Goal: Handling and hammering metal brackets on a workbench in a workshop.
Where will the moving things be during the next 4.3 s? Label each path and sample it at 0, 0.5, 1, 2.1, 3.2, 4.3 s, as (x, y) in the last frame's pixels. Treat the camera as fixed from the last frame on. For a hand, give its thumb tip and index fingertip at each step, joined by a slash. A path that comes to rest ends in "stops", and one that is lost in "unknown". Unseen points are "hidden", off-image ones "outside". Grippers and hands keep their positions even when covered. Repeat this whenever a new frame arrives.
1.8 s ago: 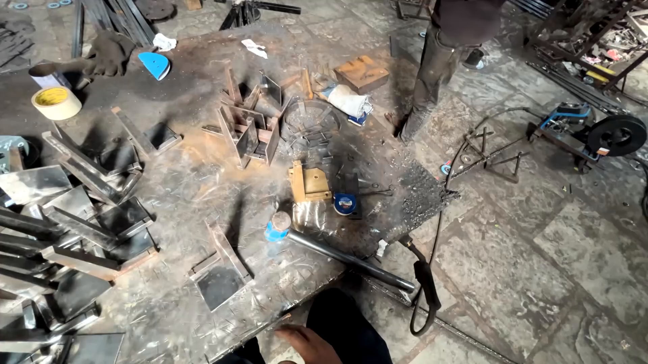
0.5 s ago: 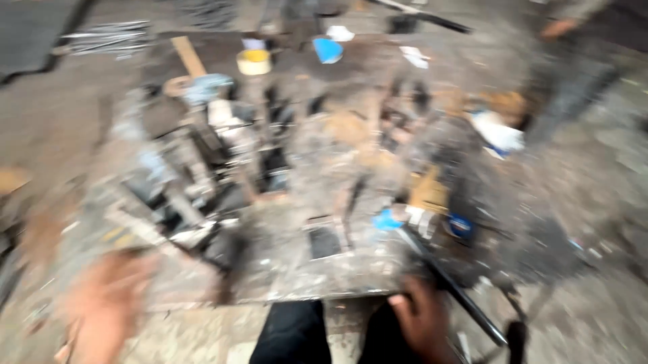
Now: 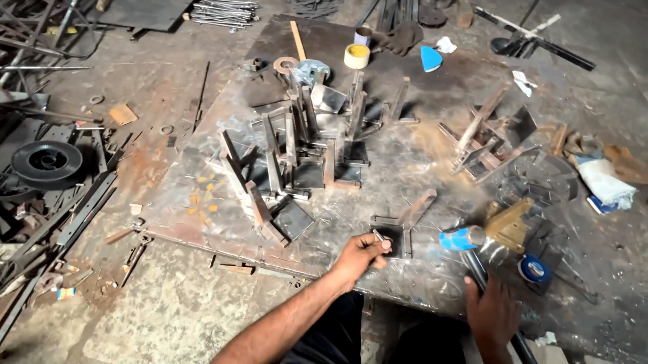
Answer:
small metal punch: (379, 237) (381, 233) (403, 242) (415, 251) (405, 251) (394, 247)
left hand: (388, 245)/(389, 250) (389, 240)/(384, 249) (409, 252)/(401, 250) (420, 258)/(409, 254) (409, 257)/(400, 253) (398, 252)/(394, 247)
right hand: (468, 281)/(491, 274) (470, 274)/(491, 271) (473, 275)/(493, 272) (486, 280)/(505, 276) (478, 284)/(496, 278) (477, 284)/(494, 279)

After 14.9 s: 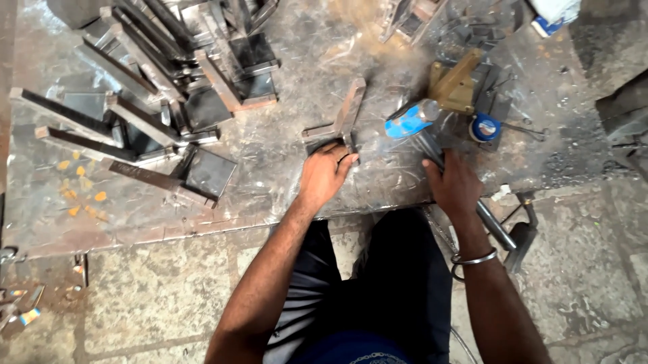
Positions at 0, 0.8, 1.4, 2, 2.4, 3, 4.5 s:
blue-headed hammer: (435, 155) (444, 163) stops

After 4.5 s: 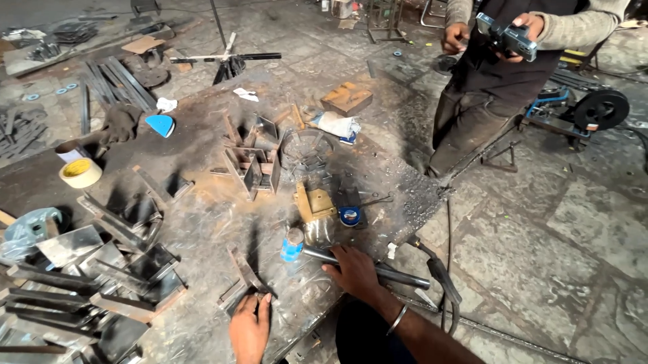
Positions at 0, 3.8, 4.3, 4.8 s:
right hand: (323, 268)/(332, 252) (325, 274)/(331, 272) (326, 274)/(330, 270) (329, 271)/(334, 267)

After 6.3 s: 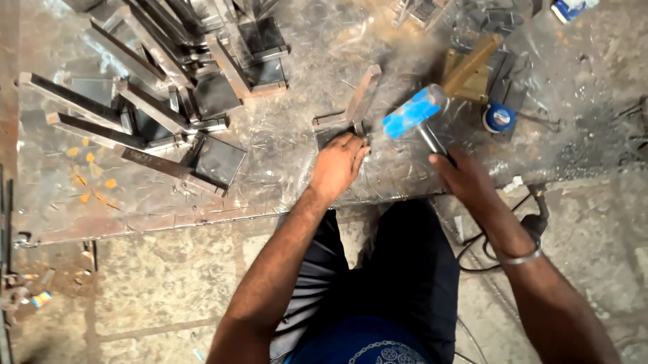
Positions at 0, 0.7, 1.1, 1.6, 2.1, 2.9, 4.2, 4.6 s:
blue-headed hammer: (435, 145) (483, 149) (454, 148) (463, 133) (463, 133) (463, 133) (463, 133) (475, 130)
metal bracket with square plate: (347, 118) (347, 118) (347, 118) (347, 118) (362, 94) hidden hidden hidden
small metal punch: (360, 140) (361, 144) (360, 140) (325, 124) (311, 149) (315, 142) (351, 139) (356, 141)
left hand: (368, 149)/(361, 145) (367, 154)/(361, 149) (367, 153)/(362, 147) (332, 129)/(326, 134) (317, 152)/(310, 159) (320, 149)/(312, 150) (358, 146)/(353, 142) (364, 148)/(358, 147)
right hand: (434, 161)/(446, 172) (455, 166)/(471, 153) (445, 166)/(461, 167) (411, 131)/(433, 111) (379, 57)/(398, 60) outside (337, 107)/(352, 82) (439, 118)/(460, 102)

